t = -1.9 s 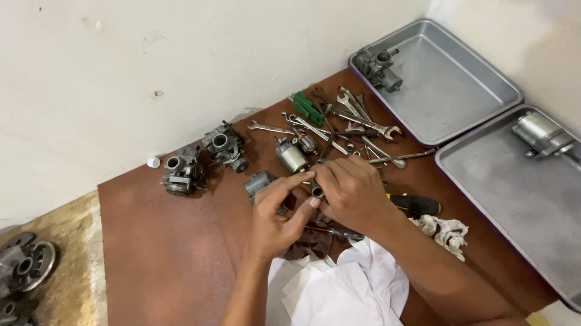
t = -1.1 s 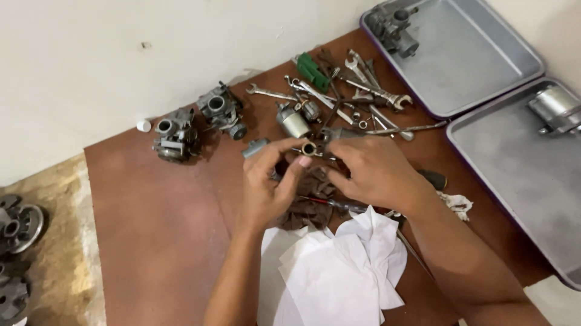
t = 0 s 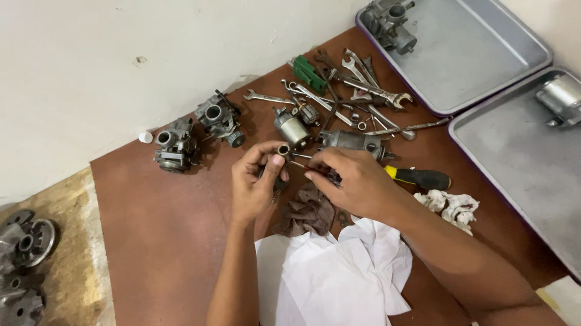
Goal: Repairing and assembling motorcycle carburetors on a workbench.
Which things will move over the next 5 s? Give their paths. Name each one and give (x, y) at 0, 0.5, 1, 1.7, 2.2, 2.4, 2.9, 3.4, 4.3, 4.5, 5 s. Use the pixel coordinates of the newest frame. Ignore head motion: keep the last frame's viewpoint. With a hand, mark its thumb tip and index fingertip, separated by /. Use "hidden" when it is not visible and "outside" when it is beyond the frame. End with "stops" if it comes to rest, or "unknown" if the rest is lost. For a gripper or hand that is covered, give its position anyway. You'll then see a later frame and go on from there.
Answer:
brass cylindrical carburetor throttle slide: (283, 150) (286, 153) (294, 161) (284, 153) (286, 153) (286, 155) (287, 157) (283, 156) (273, 154) (274, 156) (282, 158)
small red and clear tester screwdriver: (324, 175) (327, 172) (333, 173) (326, 193) (321, 208) stops
wooden-handled metal pick: (388, 193) (388, 193) (388, 193) (388, 193) (388, 193) (388, 193) (395, 190) (342, 167) (312, 158) (311, 160) (313, 163)
left hand: (280, 156)/(284, 143) (285, 159)/(288, 146) (291, 164)/(295, 151) (279, 158)/(284, 144) (283, 158)/(286, 145) (284, 158)/(287, 146) (284, 160)/(289, 148) (281, 161)/(284, 148) (270, 158)/(272, 144) (271, 159)/(273, 146) (277, 160)/(280, 149)
right hand: (313, 175)/(312, 165) (316, 172)/(315, 164) (316, 170)/(316, 163) (311, 201)/(309, 199) (377, 169)/(377, 161) (401, 190)/(403, 181) (393, 200)/(406, 186) (350, 167)/(336, 153) (313, 158)/(302, 160) (308, 161)/(297, 167) (306, 163)/(295, 169)

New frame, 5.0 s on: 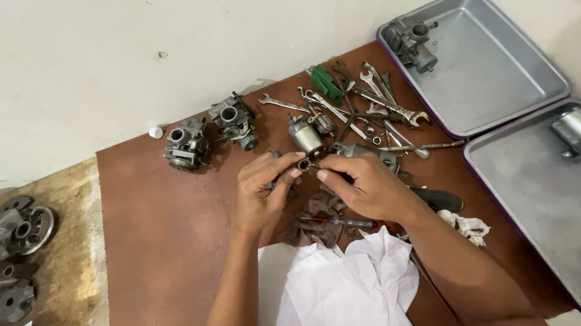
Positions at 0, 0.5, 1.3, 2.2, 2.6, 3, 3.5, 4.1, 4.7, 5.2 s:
brass cylindrical carburetor throttle slide: (303, 165) (303, 165) (302, 166) (306, 171) (303, 170) (307, 170) (302, 170) (289, 161) (317, 175) (318, 178)
wooden-handled metal pick: (338, 173) (336, 175) (332, 177) (339, 183) (337, 185) (338, 186) (336, 181) (334, 173) (346, 209) (345, 209)
left hand: (297, 167)/(302, 156) (297, 167)/(303, 156) (299, 169)/(304, 157) (301, 172)/(306, 163) (299, 170)/(304, 158) (300, 172)/(307, 160) (298, 170)/(305, 160) (282, 164)/(287, 151) (317, 177)/(319, 164) (323, 181)/(325, 170)
right hand: (328, 173)/(315, 177) (330, 174)/(320, 185) (318, 177)/(317, 194) (327, 175)/(334, 194) (325, 182)/(324, 187) (325, 181)/(323, 185) (326, 175)/(312, 178) (313, 179)/(312, 165) (324, 172)/(316, 171) (329, 167)/(320, 179)

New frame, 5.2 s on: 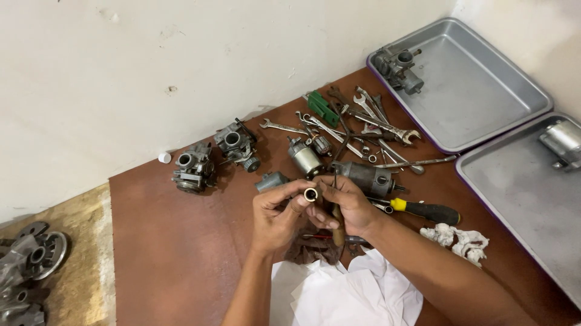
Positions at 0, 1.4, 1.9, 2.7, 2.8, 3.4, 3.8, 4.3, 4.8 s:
brass cylindrical carburetor throttle slide: (311, 194) (301, 180) (302, 186) (298, 182) stops
wooden-handled metal pick: (338, 223) (344, 202) (348, 205) (343, 207) (342, 207) (332, 203) stops
left hand: (314, 197)/(317, 186) (292, 184)/(303, 173) (292, 190)/(299, 178) (284, 182)/(301, 174) (285, 183)/(301, 175) (288, 185)/(302, 181) (286, 182)/(301, 180) (294, 184)/(306, 179) (297, 186)/(306, 181)
right hand: (321, 184)/(314, 195) (315, 188)/(318, 185) (317, 191)/(321, 189) (313, 192)/(313, 188) (313, 193)/(314, 188) (314, 188)/(311, 185) (312, 185)/(310, 184) stops

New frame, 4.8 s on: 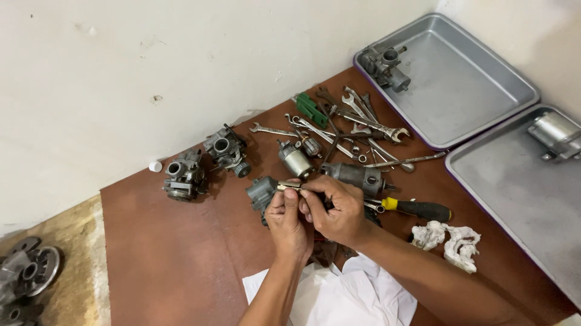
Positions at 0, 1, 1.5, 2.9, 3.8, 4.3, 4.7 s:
brass cylindrical carburetor throttle slide: (289, 187) (306, 199) (281, 180) (303, 186) (310, 188) (313, 191) (292, 184)
wooden-handled metal pick: (325, 202) (337, 194) (347, 170) (363, 207) (357, 215) (353, 217) (358, 213)
left hand: (289, 189)/(299, 183) (309, 198)/(301, 179) (297, 183)/(286, 171) (304, 189)/(298, 175) (305, 193)/(304, 179) (308, 196)/(306, 182) (294, 185)/(290, 174)
right hand: (305, 186)/(300, 190) (307, 195)/(302, 179) (350, 156)/(325, 155) (360, 214)/(344, 196) (350, 215)/(338, 199) (346, 215)/(336, 203) (352, 209)/(340, 193)

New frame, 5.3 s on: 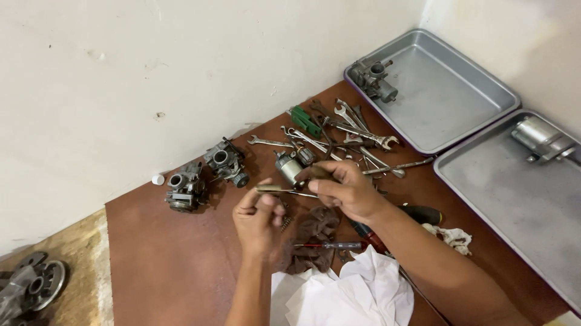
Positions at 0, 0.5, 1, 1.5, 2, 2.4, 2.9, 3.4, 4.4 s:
brass cylindrical carburetor throttle slide: (269, 189) (278, 191) (286, 188) (281, 185) (290, 190) (268, 183) (274, 186) (275, 187) (289, 201)
wooden-handled metal pick: (316, 173) (319, 198) (318, 205) (327, 199) (328, 202) (331, 197) (338, 191) (331, 202) (335, 200)
left hand: (269, 194)/(266, 180) (271, 196)/(282, 181) (276, 188)/(287, 181) (273, 188)/(285, 177) (286, 194)/(291, 180) (261, 185)/(270, 180) (267, 190)/(274, 177) (267, 191)/(276, 179) (294, 211)/(292, 191)
right hand: (311, 187)/(302, 180) (295, 202)/(297, 194) (302, 196)/(304, 199) (303, 201)/(308, 187) (303, 197)/(305, 191) (310, 193)/(313, 190) (314, 192)/(308, 187) (304, 202)/(307, 197) (303, 202)/(303, 197)

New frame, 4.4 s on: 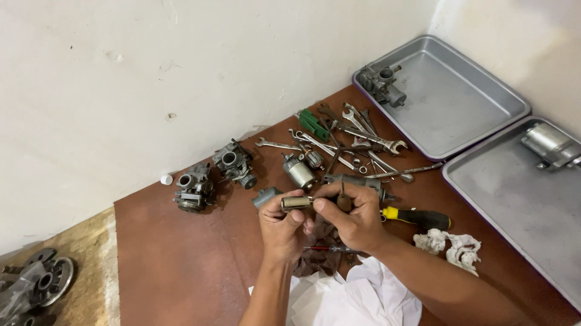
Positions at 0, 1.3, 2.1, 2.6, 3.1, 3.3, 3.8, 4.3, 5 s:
wooden-handled metal pick: (343, 202) (339, 214) (337, 212) (337, 213) (329, 218) (330, 218) (334, 212) (333, 214) (339, 211)
left hand: (301, 213)/(299, 193) (294, 213)/(301, 196) (291, 211)/(300, 192) (283, 210)/(298, 194) (276, 198)/(298, 192) (276, 199)/(297, 191) (275, 197)/(295, 190) (274, 195)/(294, 200) (269, 197)/(291, 204)
right hand: (311, 204)/(311, 199) (310, 205)/(312, 212) (306, 200)/(309, 211) (308, 204)/(315, 217) (308, 208)/(300, 201) (308, 207)/(301, 203) (310, 207)/(304, 199) (307, 215)/(305, 200) (318, 212)/(303, 202)

